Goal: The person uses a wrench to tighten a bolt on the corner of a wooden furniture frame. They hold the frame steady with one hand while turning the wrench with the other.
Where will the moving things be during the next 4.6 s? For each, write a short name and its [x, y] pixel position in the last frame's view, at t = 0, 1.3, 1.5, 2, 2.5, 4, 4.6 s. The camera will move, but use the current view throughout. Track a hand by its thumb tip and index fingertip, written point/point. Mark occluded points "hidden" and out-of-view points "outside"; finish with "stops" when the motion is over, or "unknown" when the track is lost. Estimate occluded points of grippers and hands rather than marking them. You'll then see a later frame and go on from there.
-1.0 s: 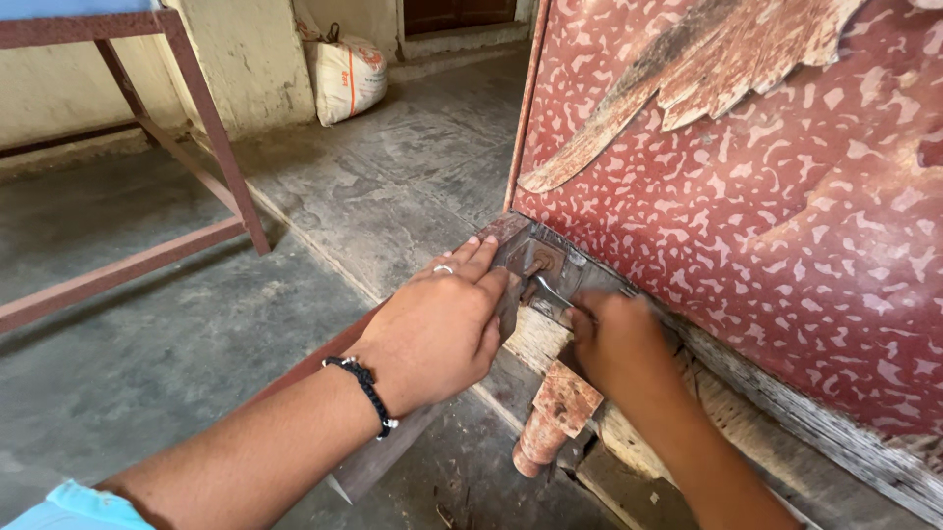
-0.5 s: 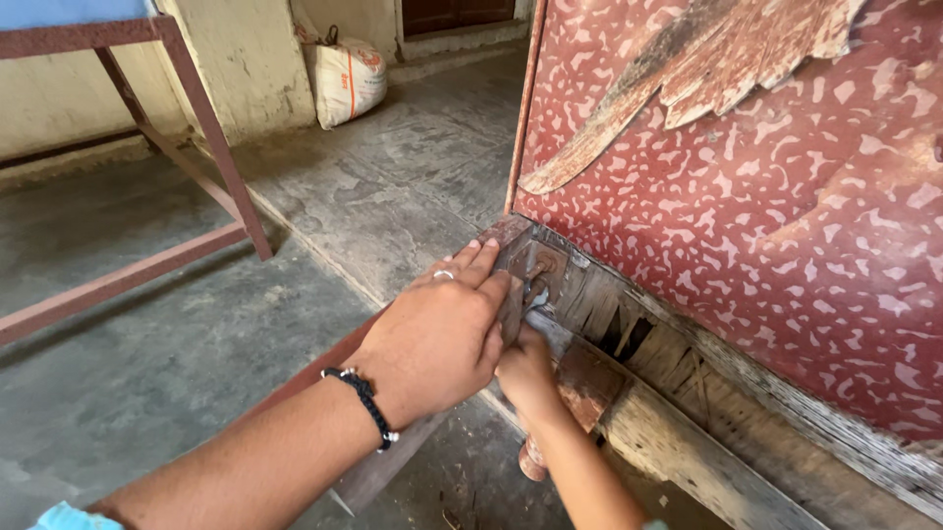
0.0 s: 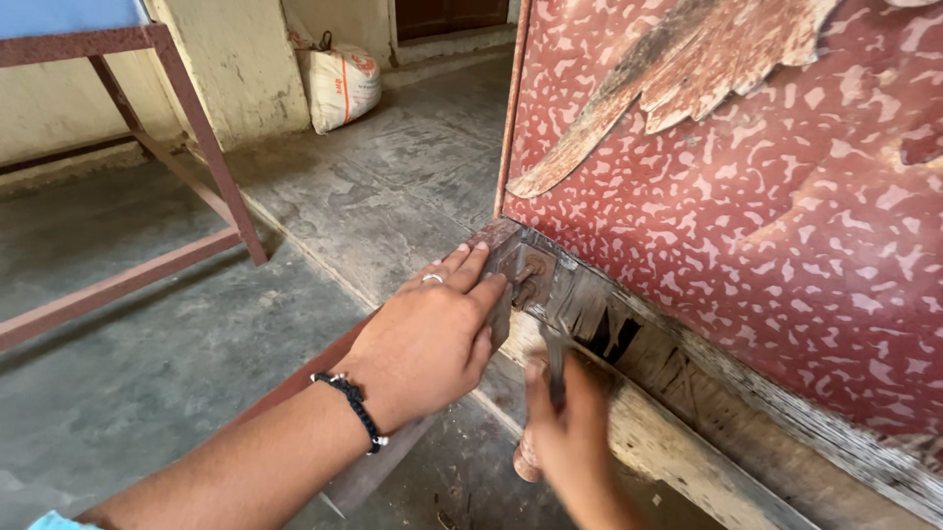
small steel wrench: [556, 365] [536, 357] [542, 349] [530, 356] [576, 314] [551, 277] [564, 300]
right hand: [533, 379]/[530, 374] [548, 331]/[536, 279] [555, 336]/[534, 286] [545, 353]/[530, 296] [603, 312]/[591, 320] [571, 261]/[560, 260] [608, 318]/[613, 322]

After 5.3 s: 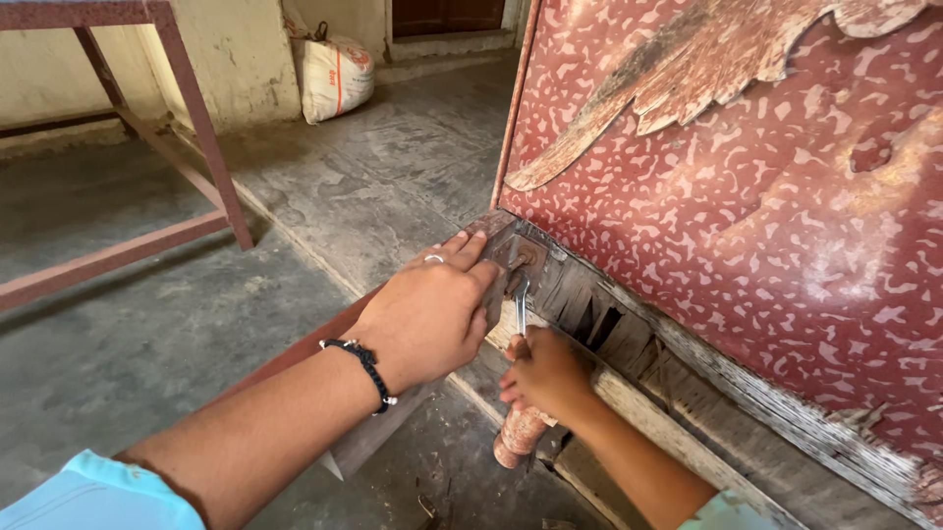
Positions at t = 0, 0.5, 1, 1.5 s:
small steel wrench: [522, 317] [508, 296] [514, 350] [548, 270]
right hand: [514, 342]/[510, 356] [444, 318]/[462, 286] [500, 381]/[492, 380] [567, 269]/[582, 279]

